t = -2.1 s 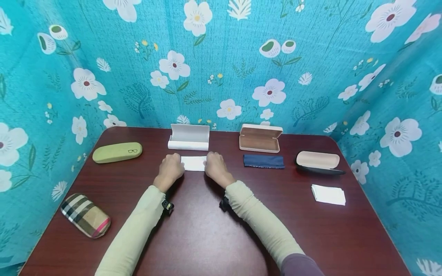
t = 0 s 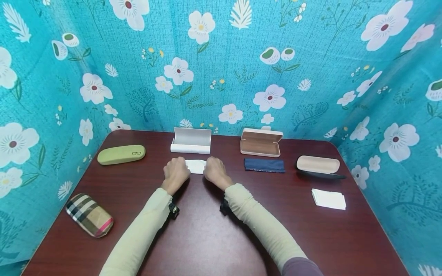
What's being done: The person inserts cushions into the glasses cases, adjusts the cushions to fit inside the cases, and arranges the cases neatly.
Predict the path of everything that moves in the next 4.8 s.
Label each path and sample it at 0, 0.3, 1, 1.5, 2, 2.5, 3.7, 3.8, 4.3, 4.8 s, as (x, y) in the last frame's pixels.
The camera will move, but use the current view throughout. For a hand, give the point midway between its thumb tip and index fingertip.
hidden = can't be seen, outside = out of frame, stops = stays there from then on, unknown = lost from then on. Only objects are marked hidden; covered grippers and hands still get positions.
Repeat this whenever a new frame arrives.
folded white cloth: (196, 166) (196, 167) (194, 164) (191, 158) (190, 149) (189, 143) (190, 137) stops
left hand: (188, 170) (187, 169) (185, 165) (183, 159) (183, 150) (180, 144) (182, 138) stops
right hand: (210, 169) (212, 169) (209, 164) (205, 158) (204, 149) (206, 143) stops

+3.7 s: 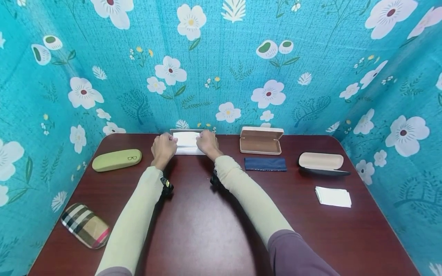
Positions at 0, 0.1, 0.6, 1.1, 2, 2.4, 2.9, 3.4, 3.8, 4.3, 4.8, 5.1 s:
left hand: (178, 140) (178, 141) (179, 143) (181, 142) (179, 142) (178, 137) (179, 129) (184, 136) (188, 138) (189, 143) (187, 146) (185, 148)
right hand: (203, 139) (203, 140) (204, 141) (204, 143) (203, 145) (206, 138) (196, 134) (194, 142) (195, 143) (195, 145) (195, 148) (194, 150)

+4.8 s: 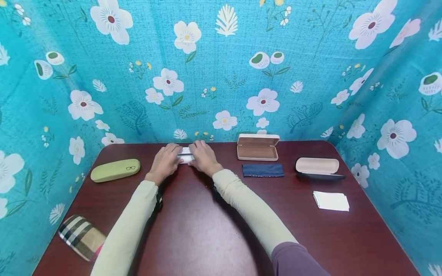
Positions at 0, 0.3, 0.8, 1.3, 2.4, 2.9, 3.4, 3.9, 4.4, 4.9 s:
left hand: (185, 154) (183, 156) (184, 152) (188, 158) (206, 168) (216, 172) (227, 172) (234, 171) (243, 172) (246, 173)
right hand: (193, 155) (192, 157) (194, 155) (199, 157) (225, 159) (239, 162) (252, 166) (266, 168) (279, 169) (285, 170)

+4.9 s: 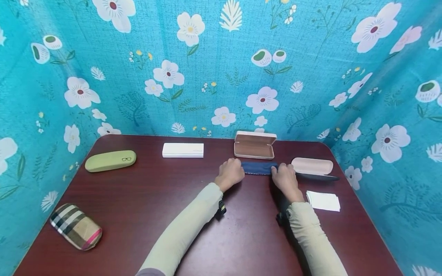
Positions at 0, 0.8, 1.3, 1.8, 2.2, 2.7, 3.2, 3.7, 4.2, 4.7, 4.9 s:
folded navy blue cloth: (259, 168) (259, 168) (259, 167) (259, 167) (260, 167) (260, 169) (260, 168) (258, 159) (254, 153) stops
left hand: (243, 171) (247, 170) (248, 170) (248, 170) (248, 169) (247, 170) (247, 169) (244, 160) (241, 153) stops
right hand: (281, 169) (281, 167) (281, 167) (280, 167) (280, 168) (278, 171) (280, 170) (278, 160) (275, 153) stops

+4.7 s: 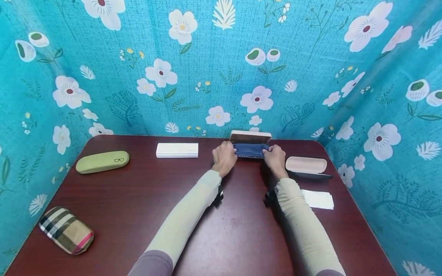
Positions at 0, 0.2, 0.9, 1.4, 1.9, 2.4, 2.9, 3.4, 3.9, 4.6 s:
left hand: (237, 150) (236, 149) (236, 148) (236, 149) (236, 151) (237, 152) (238, 150) (240, 140) (241, 135) (248, 141)
right hand: (270, 151) (269, 150) (268, 149) (267, 149) (266, 149) (268, 149) (268, 151) (266, 140) (263, 137) (256, 143)

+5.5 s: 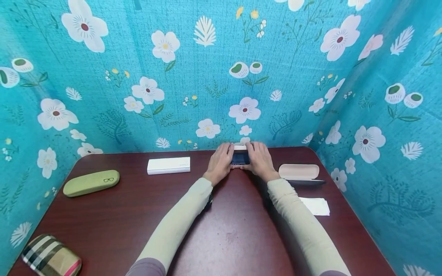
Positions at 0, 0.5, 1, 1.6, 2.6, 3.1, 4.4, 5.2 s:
left hand: (237, 154) (236, 156) (235, 156) (233, 162) (231, 175) (242, 191) (268, 209) (281, 211)
right hand: (248, 155) (249, 157) (248, 158) (249, 163) (242, 178) (247, 187) (277, 193) (303, 197)

